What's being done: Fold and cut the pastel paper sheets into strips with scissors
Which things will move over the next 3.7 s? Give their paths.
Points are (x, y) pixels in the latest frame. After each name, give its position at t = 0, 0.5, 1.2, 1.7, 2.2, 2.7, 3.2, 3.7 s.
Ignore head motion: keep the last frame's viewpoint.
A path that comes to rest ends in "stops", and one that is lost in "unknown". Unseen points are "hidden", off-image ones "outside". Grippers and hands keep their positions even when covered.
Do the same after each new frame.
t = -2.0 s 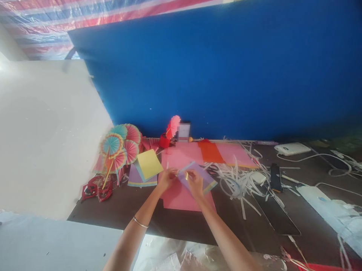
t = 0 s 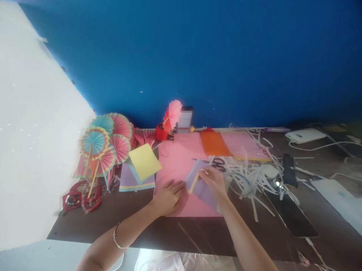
narrow yellow paper strip: (194, 182) (191, 179) (191, 178) (191, 178) (191, 177) stops

